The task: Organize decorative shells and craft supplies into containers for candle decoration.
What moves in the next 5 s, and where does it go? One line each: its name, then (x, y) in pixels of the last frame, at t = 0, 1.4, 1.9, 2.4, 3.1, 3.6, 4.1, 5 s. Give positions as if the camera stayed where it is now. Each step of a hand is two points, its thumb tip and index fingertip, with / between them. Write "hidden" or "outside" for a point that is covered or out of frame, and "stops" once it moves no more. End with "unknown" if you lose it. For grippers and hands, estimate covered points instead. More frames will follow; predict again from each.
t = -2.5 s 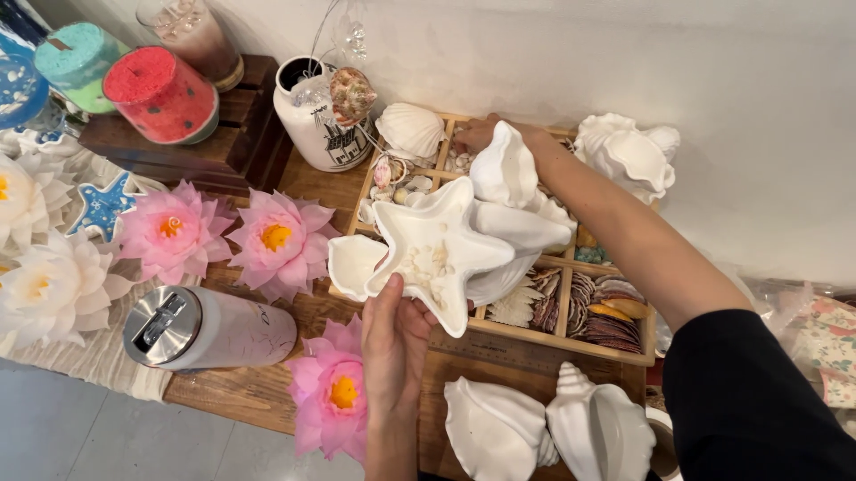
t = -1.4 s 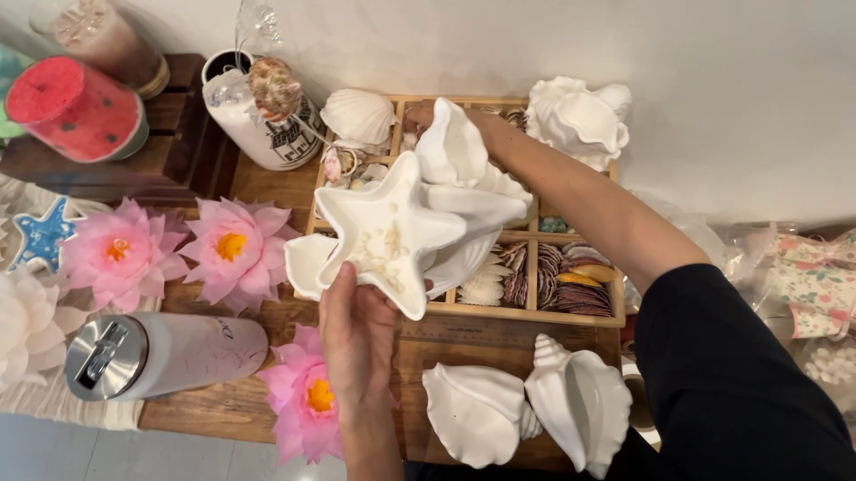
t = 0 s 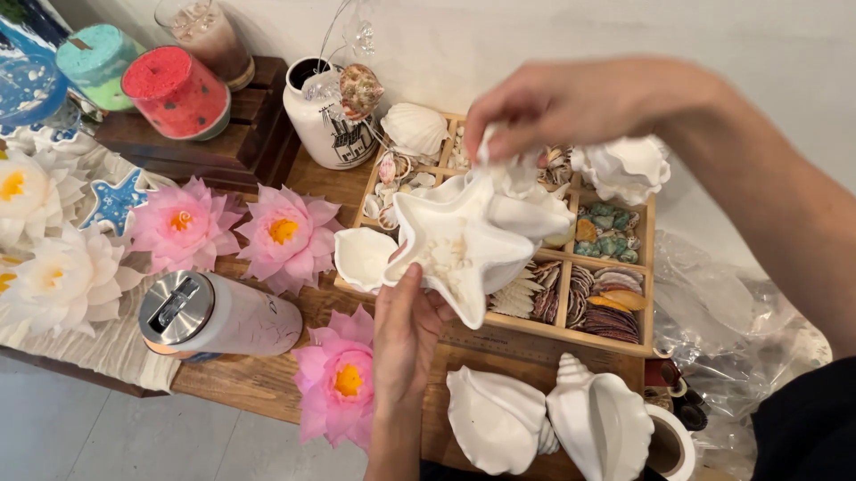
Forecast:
white starfish-shaped dish: (455, 249) (397, 264) (396, 261) (387, 263) (386, 268) (383, 268) (392, 267) (395, 264)
stack of white shell-shaped dishes: (519, 214) (487, 225) (471, 221) (469, 213) (500, 143) (483, 136) (492, 136) (496, 134)
handful of small cream shells: (498, 158) (394, 264) (393, 263) (384, 266) (383, 270) (380, 270) (388, 269) (391, 266)
left hand: (410, 269)/(421, 240) (351, 297)/(374, 269) (358, 291)/(371, 257) (347, 295)/(368, 264) (344, 303)/(359, 278) (342, 299)/(361, 270) (349, 298)/(370, 267) (354, 292)/(371, 263)
right hand: (486, 162)/(475, 169) (523, 257)/(518, 247) (515, 237)/(511, 232) (515, 229)/(502, 232) (546, 173)/(559, 155) (527, 163)/(535, 153) (523, 178)/(517, 183) (480, 221)/(478, 224)

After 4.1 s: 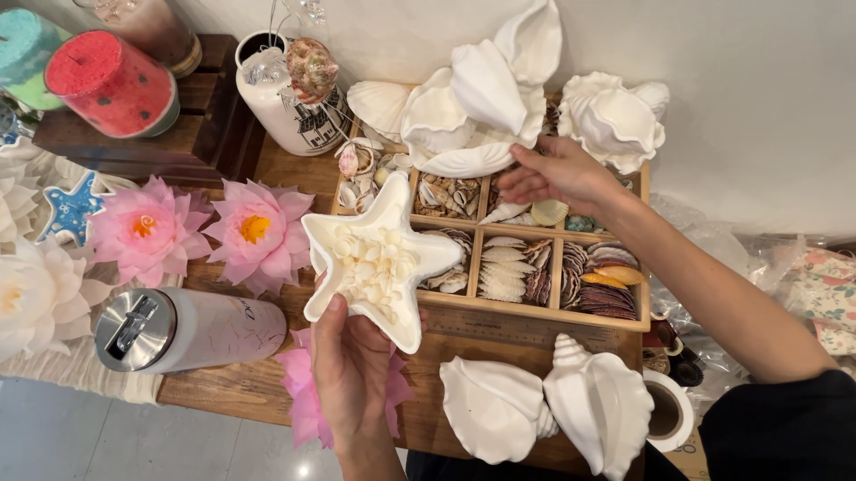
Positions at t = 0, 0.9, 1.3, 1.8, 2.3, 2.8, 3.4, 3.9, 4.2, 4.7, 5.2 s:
white starfish-shaped dish: (377, 262) (380, 258) (433, 253) (467, 253) (425, 254) (417, 259) (417, 259) (357, 262) (341, 259) (428, 266) (407, 271)
handful of small cream shells: (373, 265) (376, 261) (429, 255) (464, 253) (421, 253) (413, 260) (413, 260) (351, 266) (335, 264) (422, 268) (397, 271)
small round beige shell: hidden (470, 197) (517, 183) (529, 197) (526, 191) hidden hidden hidden hidden hidden hidden
small brown and purple shells: hidden hidden hidden hidden hidden hidden hidden hidden hidden (488, 178) (425, 275)
left hand: (332, 301)/(353, 264) (337, 295)/(354, 259) (396, 279)/(404, 248) (428, 274)/(432, 248) (388, 280)/(402, 253) (379, 287)/(390, 253) (379, 287)/(388, 252) (314, 308)/(335, 268) (299, 306)/(317, 268) (394, 291)/(397, 265) (374, 299)/(376, 265)
right hand: (515, 149)/(509, 155) (471, 200)/(470, 203) (535, 184)/(514, 192) (534, 202)/(520, 210) (536, 185)/(526, 186) (486, 201)/(486, 196) (499, 210)/(522, 203) (503, 203)/(518, 196) (500, 195)/(511, 196) (481, 195)/(483, 192) (467, 202)/(456, 192)

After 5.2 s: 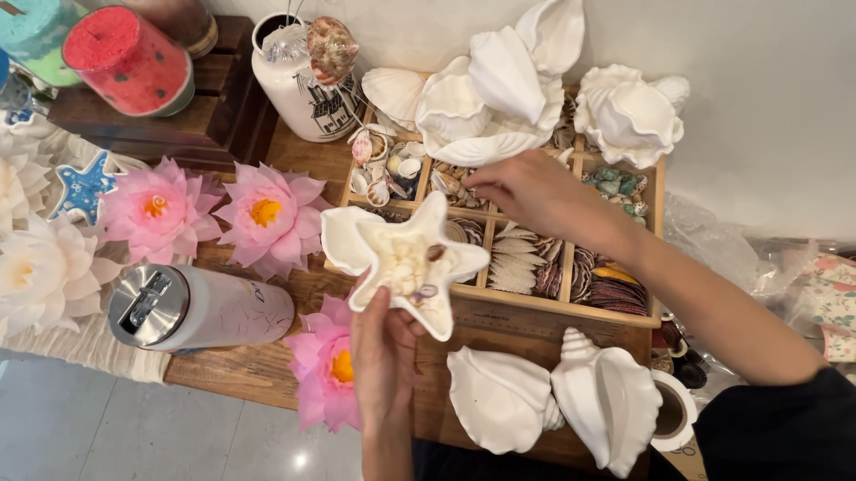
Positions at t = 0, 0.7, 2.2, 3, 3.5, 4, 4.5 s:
white starfish-shaped dish: (415, 265) (399, 268) (361, 271) (403, 261) (420, 271) (372, 276) (299, 287)
handful of small cream shells: (404, 265) (387, 268) (350, 272) (393, 260) (404, 276) (359, 283) (287, 295)
small brown and purple shells: (432, 270) (415, 275) (378, 279) (420, 268) (439, 272) (390, 287) (317, 302)
bunch of tan spiral shells: hidden hidden hidden (445, 171) (417, 261) (371, 275) (299, 287)
left hand: (381, 291)/(383, 258) (357, 301)/(362, 265) (326, 312)/(349, 278) (368, 293)/(384, 269) (383, 294)/(393, 268) (333, 322)/(353, 285) (263, 341)/(279, 294)
right hand: (478, 197)/(467, 186) (456, 208)/(431, 196) (454, 207)/(461, 208) (451, 179)/(443, 174) (437, 251)/(415, 236) (470, 208)/(467, 202) (463, 205)/(469, 208)

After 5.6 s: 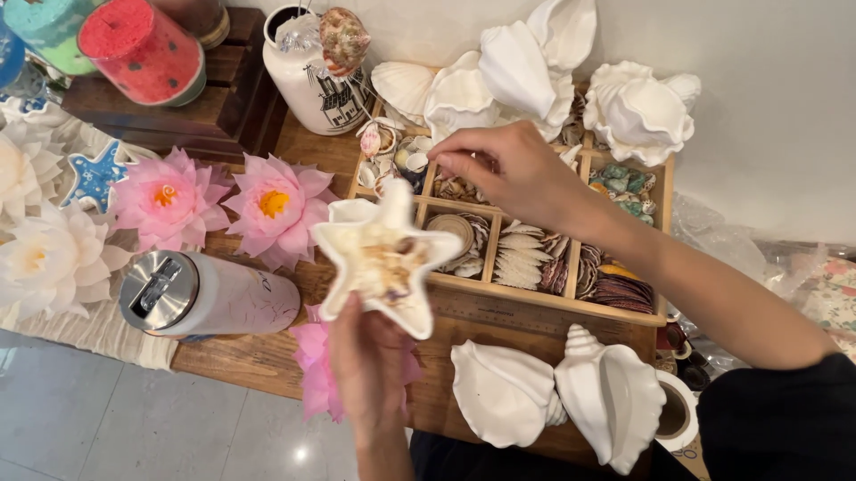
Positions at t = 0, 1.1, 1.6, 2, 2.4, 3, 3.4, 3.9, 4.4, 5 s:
white starfish-shaped dish: (384, 258) (309, 266) (314, 277) (318, 277) (334, 274) (331, 277) (366, 264) (399, 257) (327, 245) (326, 252)
small white conch-shaped dish: (352, 214) (533, 208) (540, 218) (584, 188) (593, 174) stops
handful of small cream shells: (366, 263) (294, 281) (299, 294) (301, 288) (318, 286) (315, 288) (350, 272) (382, 266) (313, 262) (309, 267)
small brown and purple shells: (400, 267) (328, 278) (331, 291) (334, 289) (352, 286) (347, 290) (382, 277) (412, 269) (342, 259) (338, 265)
bunch of tan spiral shells: (384, 259) (310, 274) (315, 285) (320, 285) (336, 281) (333, 283) (368, 271) (400, 262) (328, 254) (326, 259)
left hand: (353, 298)/(370, 267) (272, 324)/(290, 278) (278, 333)/(297, 287) (280, 332)/(298, 288) (294, 327)/(317, 282) (291, 331)/(311, 289) (328, 309)/(355, 269) (358, 294)/(378, 260) (290, 298)/(317, 256) (283, 305)/(313, 260)
right hand: (437, 171)/(427, 170) (556, 192)/(550, 173) (557, 200)/(550, 177) (614, 170)/(618, 164) (625, 162)/(632, 156) (597, 222)/(580, 207) (593, 227)/(581, 215) (635, 275)/(629, 281) (425, 252)/(416, 222) (367, 219)/(361, 207)

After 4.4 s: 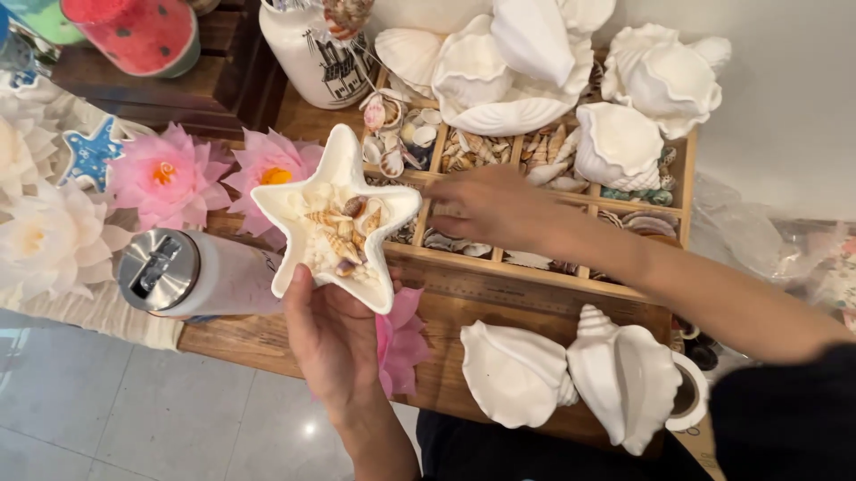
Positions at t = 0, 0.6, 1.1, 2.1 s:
white starfish-shaped dish: (334, 219) (333, 226) (319, 232) (314, 246)
handful of small cream shells: (320, 237) (316, 242) (302, 248) (297, 263)
small brown and purple shells: (350, 234) (347, 239) (335, 248) (328, 260)
bunch of tan spiral shells: (336, 228) (333, 234) (321, 242) (316, 254)
left hand: (297, 274)/(324, 231) (290, 281)/(319, 235) (277, 290)/(304, 242) (271, 305)/(300, 256)
right hand: (435, 227)/(426, 196) (375, 193)/(369, 180) (391, 187)/(404, 186) (401, 225)/(400, 220)

